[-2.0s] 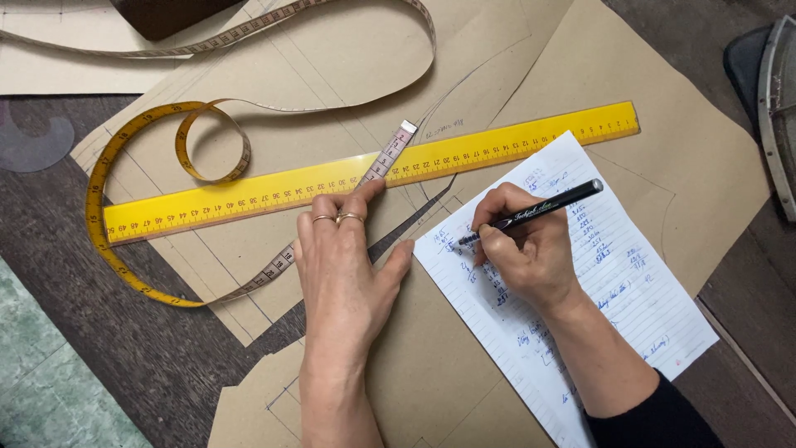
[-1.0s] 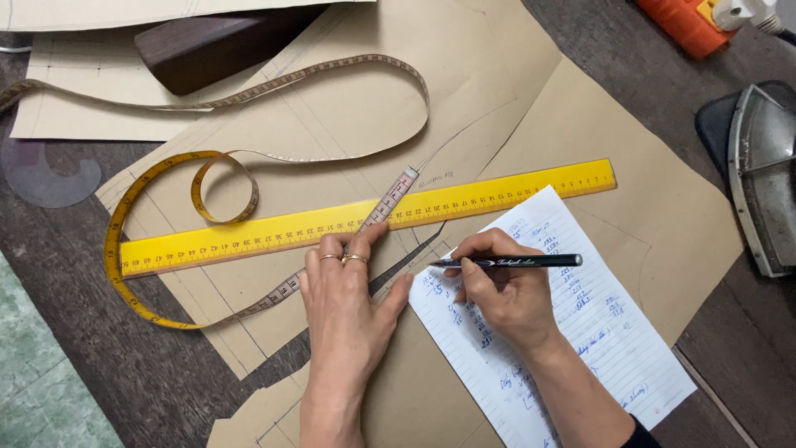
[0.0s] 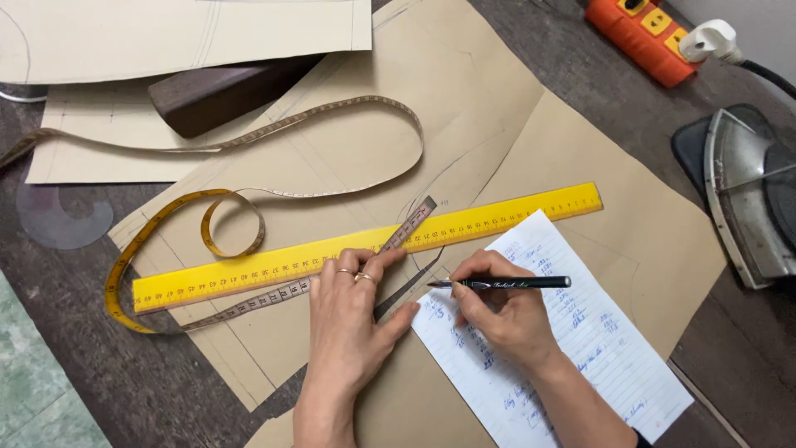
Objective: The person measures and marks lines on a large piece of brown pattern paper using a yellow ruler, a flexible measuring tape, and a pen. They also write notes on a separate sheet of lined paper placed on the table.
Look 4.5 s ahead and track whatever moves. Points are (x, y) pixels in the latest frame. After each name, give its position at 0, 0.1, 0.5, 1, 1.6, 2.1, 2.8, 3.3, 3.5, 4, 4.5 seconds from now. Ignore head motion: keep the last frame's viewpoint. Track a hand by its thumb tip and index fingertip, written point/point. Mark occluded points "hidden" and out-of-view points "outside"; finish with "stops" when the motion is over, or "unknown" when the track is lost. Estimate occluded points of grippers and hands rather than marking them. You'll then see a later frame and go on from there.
black pen: (502, 283) (505, 292) (514, 325) (503, 321) (499, 322) (502, 321) (507, 317) (507, 317) (508, 316) (508, 315) (503, 323)
left hand: (415, 305)/(403, 252) (413, 307)/(402, 253) (415, 307)/(405, 249) (412, 303)/(423, 284) (411, 310)/(427, 292) stops
right hand: (454, 288)/(454, 283) (458, 295)/(455, 294) (467, 324)/(467, 325) (460, 327)/(456, 324) (458, 328)/(455, 326) (459, 325)/(457, 323) (465, 323)/(460, 320) (464, 324)/(459, 321) (463, 318)/(461, 319) (462, 317)/(460, 320) (463, 330)/(457, 330)

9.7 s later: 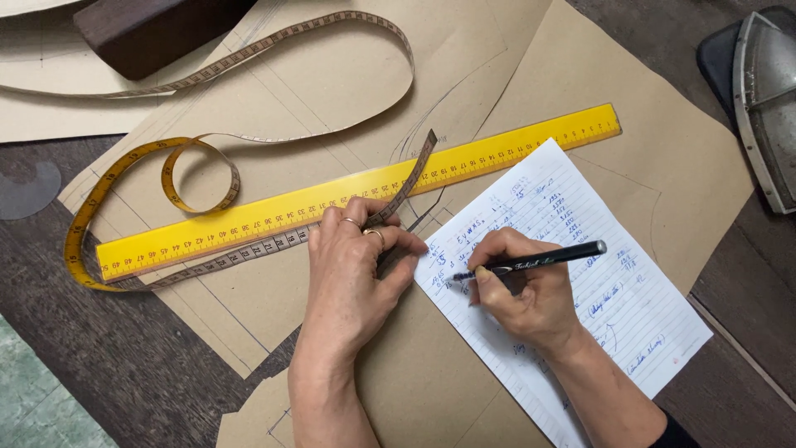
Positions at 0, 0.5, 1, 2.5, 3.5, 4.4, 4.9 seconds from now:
right hand: (479, 271)/(474, 273) (467, 262)/(465, 259) (474, 266)/(470, 266) (475, 273)/(470, 270) (481, 283)/(475, 285) (472, 268)/(465, 267) (471, 270)/(464, 268)

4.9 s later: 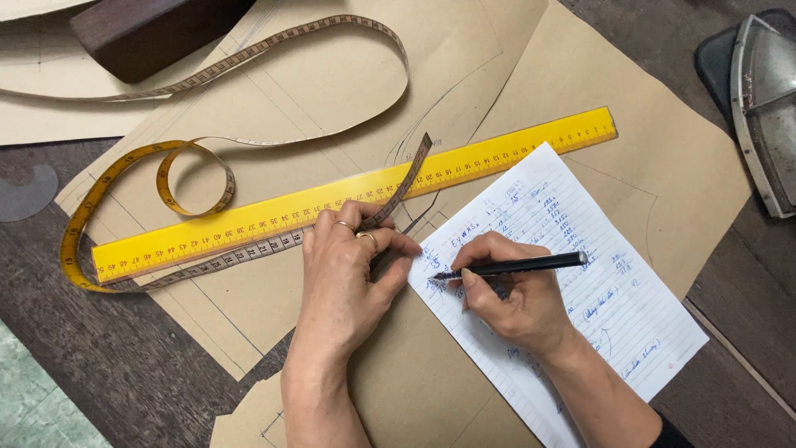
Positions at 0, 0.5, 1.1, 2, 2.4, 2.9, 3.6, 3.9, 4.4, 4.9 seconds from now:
black pen: (511, 266) (512, 265) (513, 264) (513, 266) (513, 267) (511, 268) (510, 269) (513, 270) (527, 253) (515, 255)
left hand: (408, 264)/(420, 252) (410, 262)/(419, 250) (412, 261)/(419, 250) (411, 262)/(420, 250) (411, 262)/(420, 250) (410, 263)/(419, 250) (410, 263)/(420, 250) (410, 261)/(419, 249) (408, 261)/(419, 249) (413, 247)/(414, 236)
right hand: (465, 274)/(457, 271) (465, 275)/(459, 274) (467, 270)/(462, 269) (468, 277)/(463, 279) (469, 283)/(462, 285) (466, 283)/(462, 286) (469, 287)/(463, 287) (471, 284)/(467, 288) (480, 262)/(475, 263) (465, 258)/(461, 248)

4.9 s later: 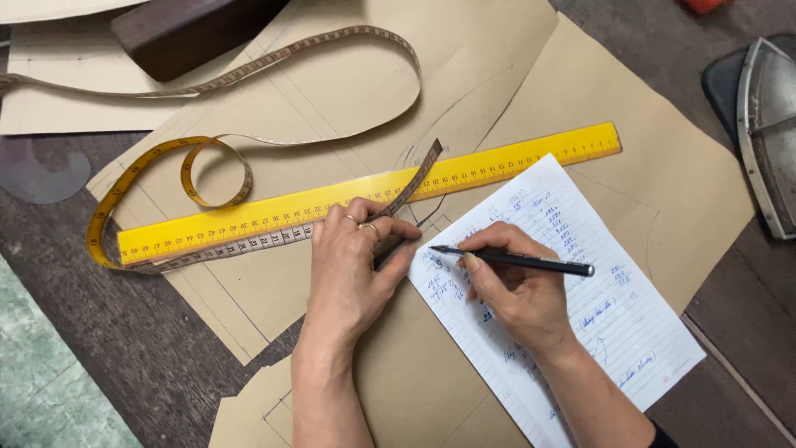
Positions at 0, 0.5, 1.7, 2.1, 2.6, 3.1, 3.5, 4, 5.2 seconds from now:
black pen: (514, 259) (514, 258) (520, 255) (524, 254) (533, 245) (539, 245) stops
left hand: (417, 247)/(418, 236) (409, 244)/(411, 232) (387, 213)/(385, 186) (385, 217)/(385, 202) (438, 251)/(393, 187) (438, 242)/(401, 186) stops
right hand: (465, 259)/(462, 250) (471, 250)/(455, 239) (494, 234)/(474, 227) (497, 235)/(480, 226) (498, 230)/(482, 223) (496, 244)/(489, 242) (493, 247)/(491, 244) (497, 249)/(493, 249) (496, 253)/(489, 252)

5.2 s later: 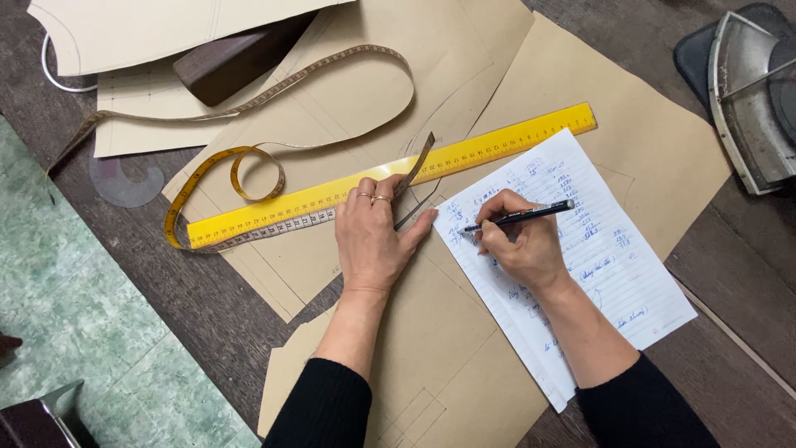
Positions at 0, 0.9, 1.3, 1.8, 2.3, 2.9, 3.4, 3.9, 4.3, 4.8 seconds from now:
black pen: (520, 217) (524, 211) (546, 199) (524, 204) (513, 204) (509, 203) (519, 195) (520, 196) (513, 202) (466, 234)
flexible measuring tape: (264, 143) (261, 143) (263, 144) (260, 144) (257, 144) (255, 141) (251, 142) (247, 145) (243, 146) (250, 145)
left hand: (432, 217)/(400, 178) (432, 217)/(400, 175) (431, 219)/(401, 180) (432, 217)/(401, 180) (429, 218)/(397, 179) (426, 215)/(394, 178) (421, 211)/(394, 178) (246, 264)/(250, 255) (303, 321)/(313, 310) (334, 288)/(328, 293)
right hand: (482, 225)/(476, 225) (486, 210)/(478, 209) (508, 188)/(496, 180) (481, 203)/(472, 201) (471, 213)/(469, 214) (475, 204)/(469, 206) (479, 192)/(474, 192) (478, 190)/(473, 190) (475, 190)/(466, 185) (429, 234)/(422, 212)

